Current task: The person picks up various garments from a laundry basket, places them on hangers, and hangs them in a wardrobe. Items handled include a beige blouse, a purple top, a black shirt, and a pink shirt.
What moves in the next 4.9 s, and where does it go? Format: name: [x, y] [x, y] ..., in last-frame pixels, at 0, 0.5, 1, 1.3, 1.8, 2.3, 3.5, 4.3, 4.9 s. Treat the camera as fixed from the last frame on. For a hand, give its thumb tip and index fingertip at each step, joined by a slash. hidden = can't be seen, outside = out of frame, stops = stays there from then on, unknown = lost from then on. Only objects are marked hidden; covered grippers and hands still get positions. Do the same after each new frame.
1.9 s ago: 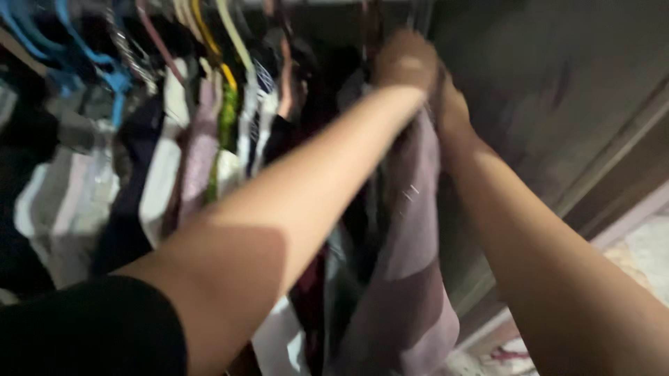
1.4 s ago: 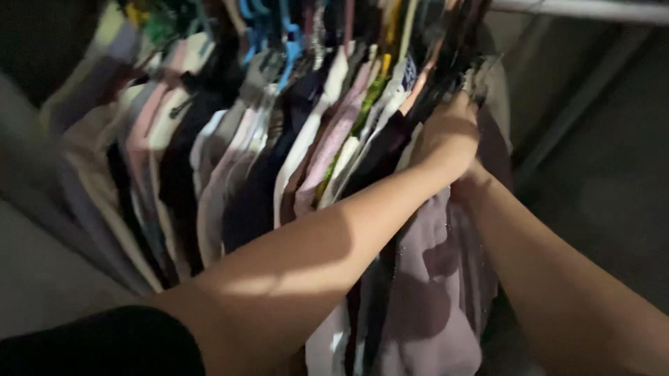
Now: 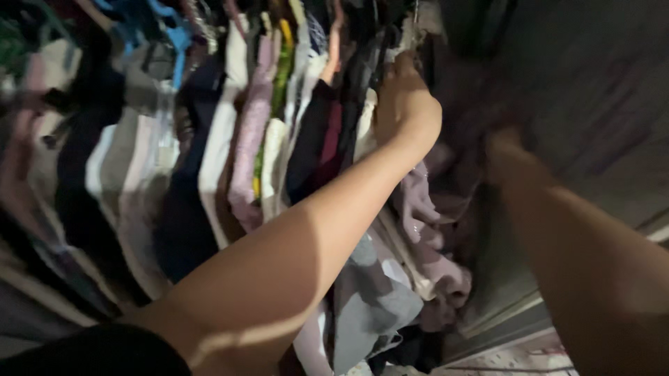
mauve sparkly top: [439, 209] [420, 258] [500, 244] stops
left hand: [415, 94]/[407, 50] [459, 153]/[445, 136] outside outside outside outside outside outside outside
right hand: [425, 219]/[425, 200] [444, 302]/[438, 284] outside outside outside outside unknown

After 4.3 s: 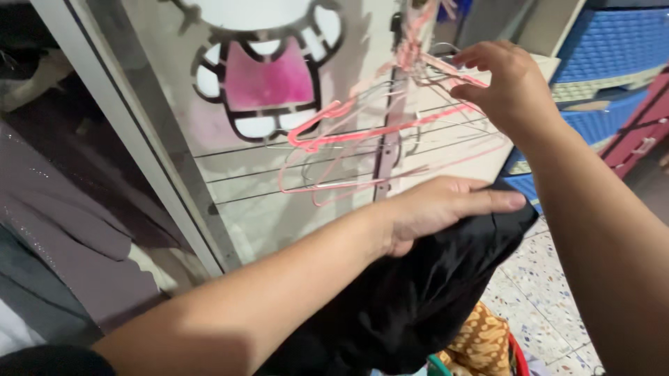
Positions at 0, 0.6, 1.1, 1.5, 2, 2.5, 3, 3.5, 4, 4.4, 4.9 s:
black blazer: [408, 298] [426, 291] [425, 292] [426, 277] [512, 267] [588, 286] [580, 259] [653, 328] [592, 322] [617, 351] outside
pink wire hanger: [439, 141] [456, 115] outside outside outside outside [663, 174] outside [660, 224] outside [643, 278]
left hand: [520, 200]/[522, 216] [474, 252]/[495, 221] [454, 205]/[463, 180] [467, 171]/[470, 135] [631, 140]/[613, 119] outside [656, 128]/[642, 125] [623, 101]/[607, 92] outside outside [667, 173]/[619, 164]
right hand: [454, 92]/[462, 64] [471, 49]/[464, 36] outside outside outside [658, 255]/outside outside outside outside outside outside

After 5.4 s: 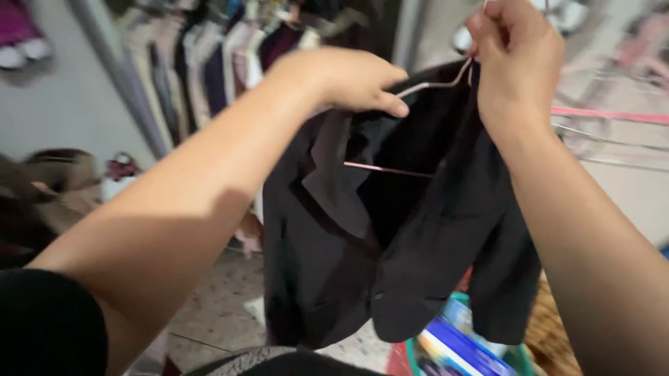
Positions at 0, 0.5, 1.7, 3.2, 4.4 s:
black blazer: [397, 225] [216, 173] [327, 82] [440, 152] [440, 152]
pink wire hanger: [434, 120] [324, 76] hidden hidden hidden
left hand: [406, 122]/[403, 99] [311, 109]/[310, 100] [327, 97]/[330, 90] [497, 301]/[490, 302] outside
right hand: [475, 26]/[475, 29] [334, 23]/[332, 24] [323, 4]/outside outside outside

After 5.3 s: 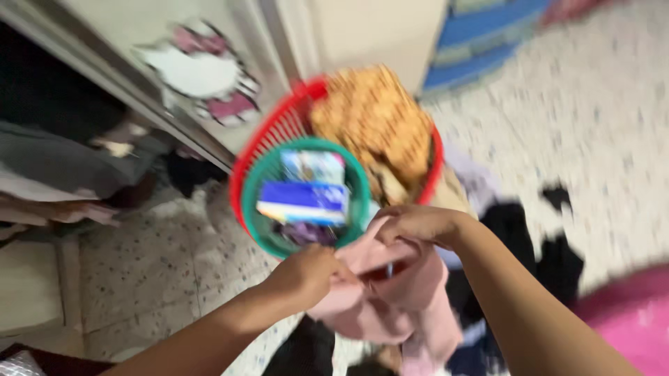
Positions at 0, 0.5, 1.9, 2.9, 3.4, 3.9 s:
pink buttoned shirt: [392, 292] [159, 121] [186, 123] [251, 173] [192, 204] outside
left hand: [335, 285]/[351, 282] outside [214, 17]/outside [175, 85]/[201, 37] outside unknown
right hand: [387, 244]/[374, 230] outside outside outside outside [111, 6]/[80, 2]

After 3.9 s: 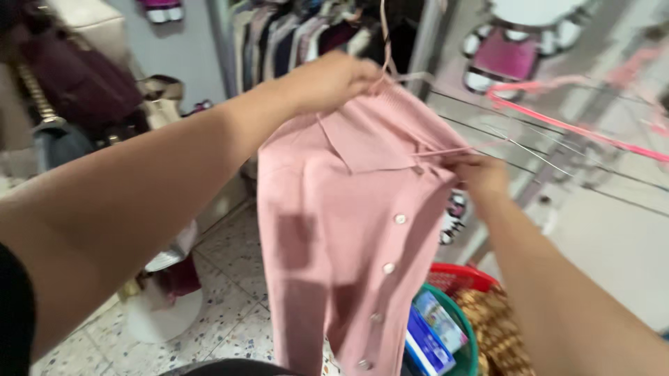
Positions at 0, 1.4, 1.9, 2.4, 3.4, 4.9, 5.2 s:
pink buttoned shirt: [350, 219] [245, 118] [299, 93] [330, 87] [351, 67] stops
pink wire hanger: [402, 115] [278, 18] [353, 3] hidden hidden hidden hidden
left hand: [370, 92]/[372, 95] [282, 35]/[288, 35] [312, 32]/[308, 37] [347, 67]/[345, 68] [477, 348]/[466, 355] outside outside
right hand: [459, 169]/[449, 161] [301, 48]/[306, 39] [358, 30]/[360, 26] [344, 34]/[349, 25] outside outside outside

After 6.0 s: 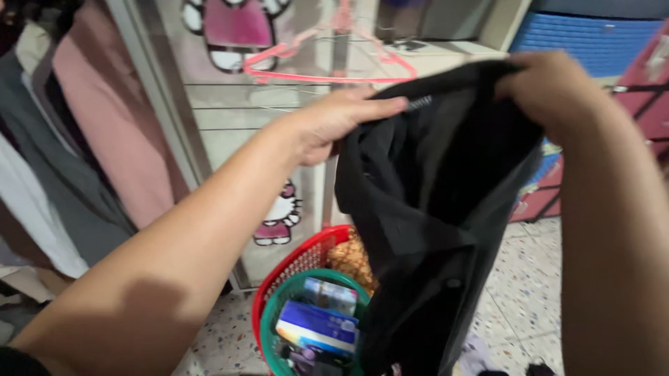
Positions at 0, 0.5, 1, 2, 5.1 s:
black collared shirt: [429, 219] [331, 198] [327, 195] [312, 200] hidden
white wire hanger: hidden [364, 101] [374, 77] [371, 109] [431, 171]
left hand: [400, 103]/[403, 102] [375, 137]/[389, 149] [376, 142]/[386, 152] [359, 137]/[362, 146] unknown
right hand: [493, 90]/[489, 74] [392, 46]/[395, 36] outside outside/[393, 0] [429, 189]/[420, 192]

